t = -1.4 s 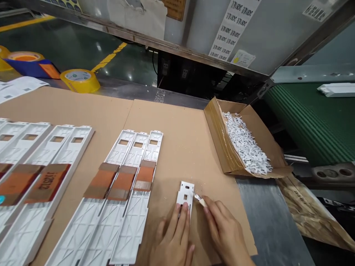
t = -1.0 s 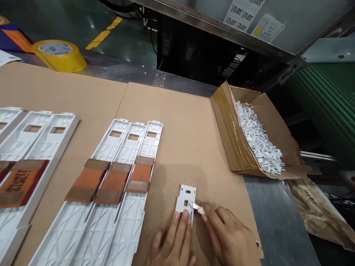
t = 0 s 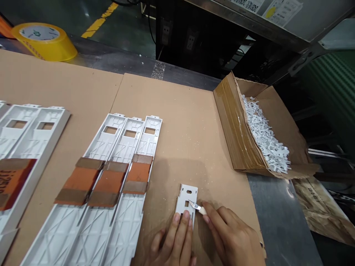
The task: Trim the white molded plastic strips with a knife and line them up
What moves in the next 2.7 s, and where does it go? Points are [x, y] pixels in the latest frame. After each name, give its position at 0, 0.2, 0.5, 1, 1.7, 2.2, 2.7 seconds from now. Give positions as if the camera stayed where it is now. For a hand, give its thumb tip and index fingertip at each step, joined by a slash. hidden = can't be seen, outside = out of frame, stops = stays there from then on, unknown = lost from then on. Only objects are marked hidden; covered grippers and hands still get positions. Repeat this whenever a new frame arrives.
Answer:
craft knife: [200, 209] [200, 209] [201, 209] [201, 203] [201, 197] [208, 175] [208, 198]
right hand: [210, 216]/[201, 203] [212, 216]/[202, 202] [211, 215]/[204, 204] [213, 206]/[205, 199] [211, 194]/[210, 195] [201, 184]/[204, 189] [214, 201]/[205, 190]

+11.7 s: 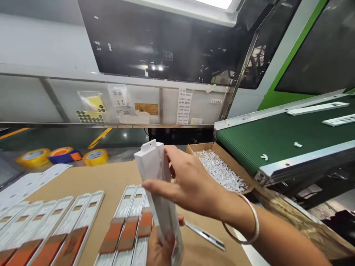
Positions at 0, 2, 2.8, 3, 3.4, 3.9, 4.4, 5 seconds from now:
craft knife: [205, 236] outside outside outside outside outside outside outside
long white plastic strip with one square hole: [161, 199] outside outside outside outside outside outside outside
right hand: [150, 177]/[160, 158] outside outside outside outside outside outside outside

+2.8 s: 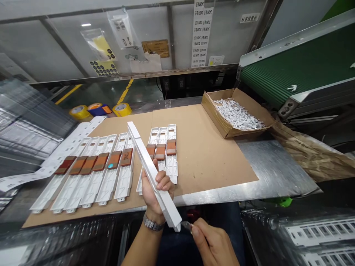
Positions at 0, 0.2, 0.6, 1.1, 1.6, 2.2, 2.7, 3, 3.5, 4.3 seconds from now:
craft knife: [189, 227] [189, 228] [189, 229] [189, 229] [190, 227] [189, 233] [211, 211] [204, 206] [199, 204] [199, 205]
long white plastic strip with one square hole: [153, 177] [154, 177] [154, 177] [155, 176] [156, 175] [157, 173] [147, 168] [132, 171] [130, 171] [130, 170]
left hand: [147, 168]/[155, 160] [147, 168]/[155, 161] [148, 169]/[156, 159] [149, 168]/[157, 161] [150, 169]/[160, 159] [150, 168]/[160, 158] [155, 171]/[158, 164] [157, 174]/[151, 171] stops
right hand: [193, 228]/[198, 246] [193, 228]/[199, 247] [192, 228]/[199, 248] [192, 228]/[201, 247] [192, 226]/[204, 244] [191, 233]/[203, 249] [215, 219]/[206, 201] [208, 216]/[204, 201] [204, 213]/[200, 198] [204, 214]/[201, 198]

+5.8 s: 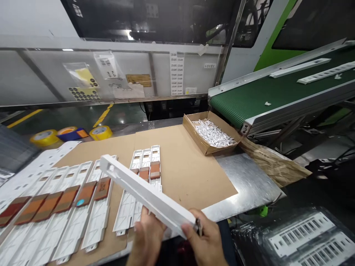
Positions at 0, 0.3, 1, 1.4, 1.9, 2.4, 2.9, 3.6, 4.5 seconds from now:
craft knife: [199, 226] [191, 232] [173, 247] [172, 248] [167, 261] [187, 233] [179, 227] [180, 224] [217, 196]
long white plastic strip with one square hole: [149, 196] [144, 197] [142, 194] [142, 194] [141, 192] [134, 189] [110, 195] [108, 197] [184, 198]
left hand: [132, 211]/[152, 193] [148, 193]/[148, 199] [146, 193]/[147, 187] [147, 194]/[146, 192] [147, 192]/[148, 192] [145, 193]/[138, 190] [151, 200]/[126, 197] [151, 199]/[125, 198] [181, 209]/[178, 199]

